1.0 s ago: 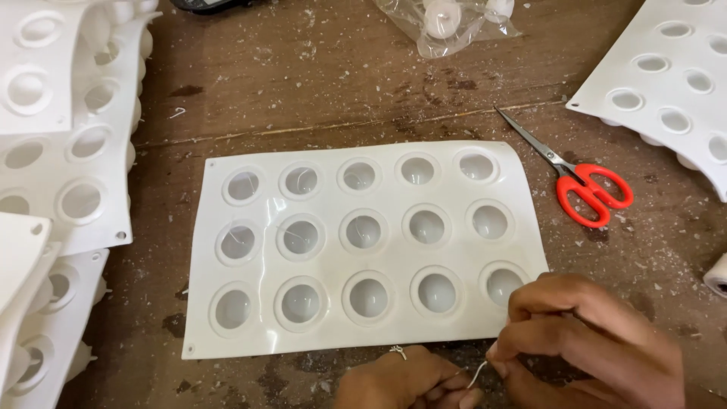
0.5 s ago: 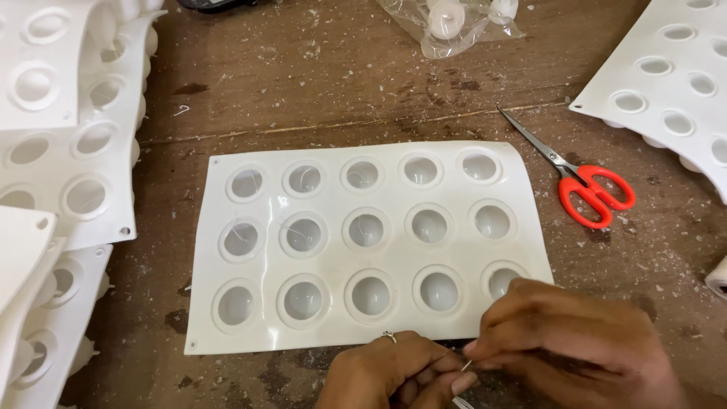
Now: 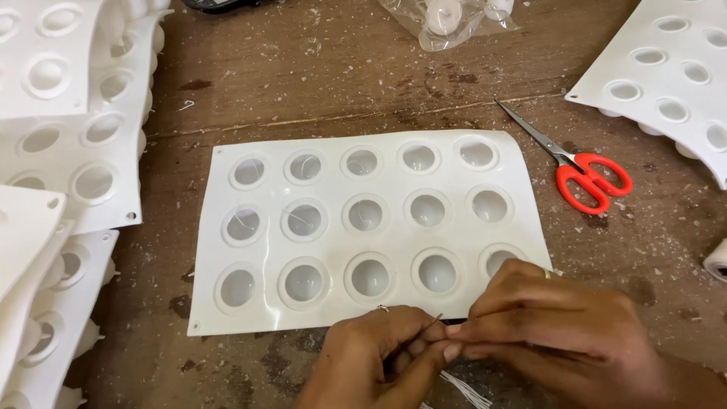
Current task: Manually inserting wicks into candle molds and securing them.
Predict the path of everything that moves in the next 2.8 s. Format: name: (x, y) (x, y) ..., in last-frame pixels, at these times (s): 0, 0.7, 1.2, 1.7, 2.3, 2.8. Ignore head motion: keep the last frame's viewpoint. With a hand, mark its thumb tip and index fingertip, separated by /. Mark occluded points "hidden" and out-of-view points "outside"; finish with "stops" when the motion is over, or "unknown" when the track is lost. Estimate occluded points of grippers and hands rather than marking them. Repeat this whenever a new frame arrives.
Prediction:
short white wick string: (444, 326) (462, 348) (471, 355) (467, 341) (484, 341) (472, 360)
left hand: (447, 351)/(446, 349) (454, 367)/(447, 354) (457, 363)/(451, 350) (444, 347)/(445, 334) (457, 352)/(455, 348) (450, 346)/(451, 345)
right hand: (475, 359)/(460, 333) (476, 367)/(463, 336) (474, 380)/(460, 339) (478, 355)/(476, 341) (477, 353)/(476, 341) (478, 354)/(472, 336)

